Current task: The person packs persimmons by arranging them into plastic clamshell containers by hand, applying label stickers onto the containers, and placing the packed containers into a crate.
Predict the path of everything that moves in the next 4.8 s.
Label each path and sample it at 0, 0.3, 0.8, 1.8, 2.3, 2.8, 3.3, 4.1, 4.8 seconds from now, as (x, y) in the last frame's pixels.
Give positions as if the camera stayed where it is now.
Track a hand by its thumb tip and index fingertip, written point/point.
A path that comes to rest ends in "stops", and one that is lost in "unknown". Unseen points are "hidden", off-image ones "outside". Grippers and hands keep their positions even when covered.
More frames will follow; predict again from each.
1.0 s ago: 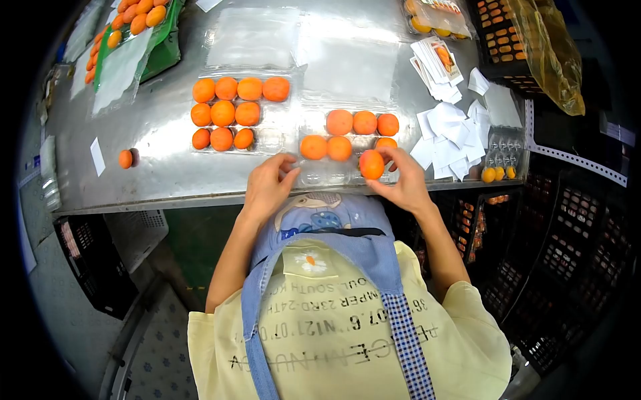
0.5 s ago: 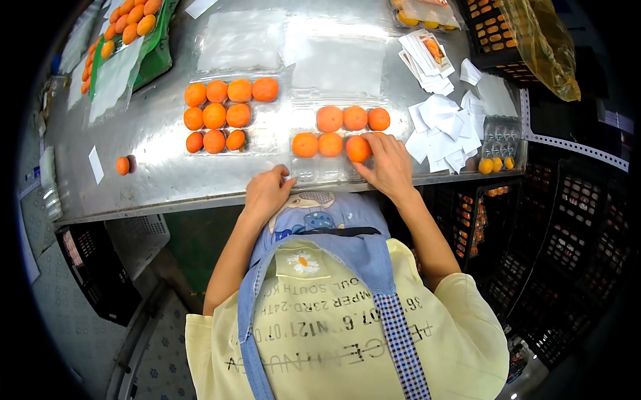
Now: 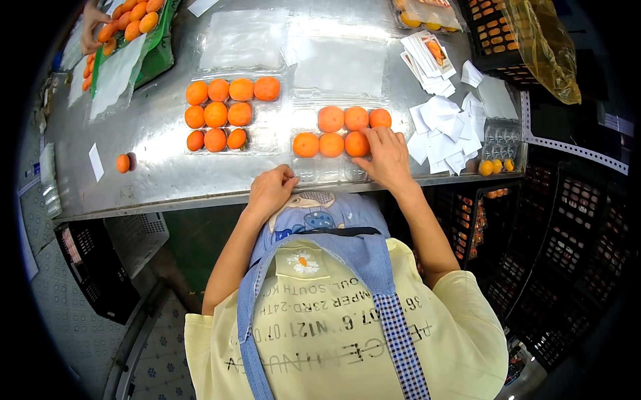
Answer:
orange persimmon: (215, 140) (215, 140) (215, 140) (228, 146) (224, 148) (241, 161) (239, 165) (249, 163) (245, 159)
left hand: (297, 180)/(289, 179) (294, 174)/(293, 180) (201, 141)/(200, 138) (199, 162)/(195, 155) (199, 163)/(201, 148) (237, 181)/(222, 144) (241, 182)/(214, 155) (251, 177)/(233, 156) (239, 186)/(221, 147)
right hand: (359, 159)/(363, 131) (360, 157)/(363, 130) (315, 145)/(313, 128) (234, 158)/(217, 136) (224, 168)/(218, 131) (242, 166)/(239, 139) (244, 160)/(237, 149) (246, 171)/(244, 148) (247, 177)/(241, 142)

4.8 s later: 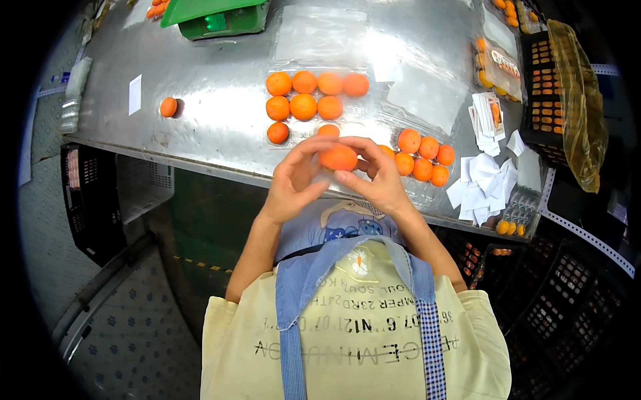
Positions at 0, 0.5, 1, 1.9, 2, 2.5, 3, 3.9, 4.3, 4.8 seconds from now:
orange persimmon: (339, 158) (287, 157) (146, 118) stops
orange persimmon: (277, 133) (277, 133) (277, 133) (272, 135) (271, 135) (277, 136) (271, 135) (275, 161) (289, 154) (294, 145)
orange persimmon: (329, 133) (329, 133) (329, 133) (329, 133) (329, 133) (329, 133) (323, 130) (302, 143) (335, 135) (388, 130)
left hand: (331, 182)/(326, 138) (306, 169)/(294, 134) (150, 110)/(142, 108) (148, 106)/(133, 111) (146, 108)/(132, 114) (236, 119)/(234, 104) (272, 148)/(276, 120) (287, 132)/(310, 138) (296, 144)/(310, 133) (294, 146)/(304, 133)
right hand: (338, 175)/(340, 141) (319, 175)/(319, 141) (307, 154)/(301, 141) (272, 149)/(273, 125) (271, 148)/(272, 125) (269, 154)/(283, 124) (315, 141)/(330, 120) (305, 161)/(314, 131) (332, 149)/(345, 124) (389, 138)/(397, 124)

